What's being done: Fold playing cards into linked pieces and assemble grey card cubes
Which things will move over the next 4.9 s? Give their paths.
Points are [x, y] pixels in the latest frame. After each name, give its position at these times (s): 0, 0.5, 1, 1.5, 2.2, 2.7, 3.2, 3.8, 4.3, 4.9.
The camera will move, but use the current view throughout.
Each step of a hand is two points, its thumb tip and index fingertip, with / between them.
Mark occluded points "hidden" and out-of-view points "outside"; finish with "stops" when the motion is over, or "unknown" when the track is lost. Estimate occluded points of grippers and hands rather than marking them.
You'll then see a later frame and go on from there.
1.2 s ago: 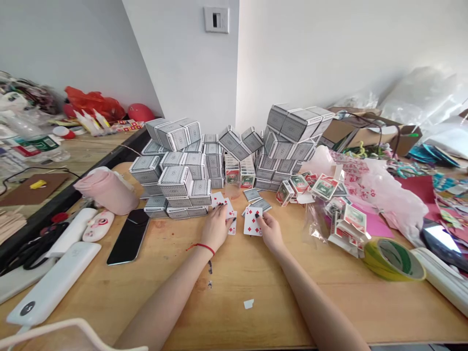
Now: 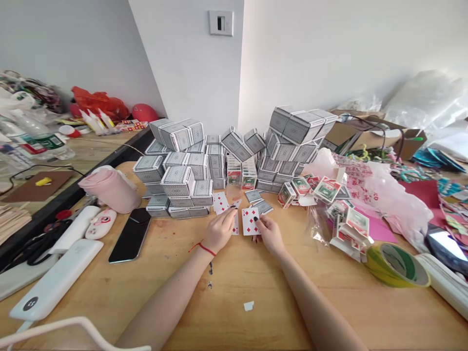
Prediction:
red diamonds playing card: [251, 221] [252, 212] [247, 224] stops
red-suited playing card: [233, 211] [242, 216] [240, 218] [236, 217] [234, 220] [234, 221] [234, 221] [237, 221] hidden hidden
left hand: [232, 220]/[239, 212] [238, 230]/[244, 235] [237, 221]/[237, 208] [237, 222]/[237, 209] [236, 219]/[231, 215] [234, 221]/[230, 217] [235, 221]/[230, 217] [234, 221]/[237, 212] [240, 225]/[243, 220] [243, 224]/[242, 223]
right hand: [254, 218]/[252, 221] [257, 221]/[255, 221] [253, 221]/[251, 226] [251, 221]/[250, 224] [250, 222]/[250, 225] [249, 223]/[247, 227] [249, 225]/[247, 225] [252, 223]/[252, 226] [252, 223]/[257, 229] [252, 224]/[255, 229]

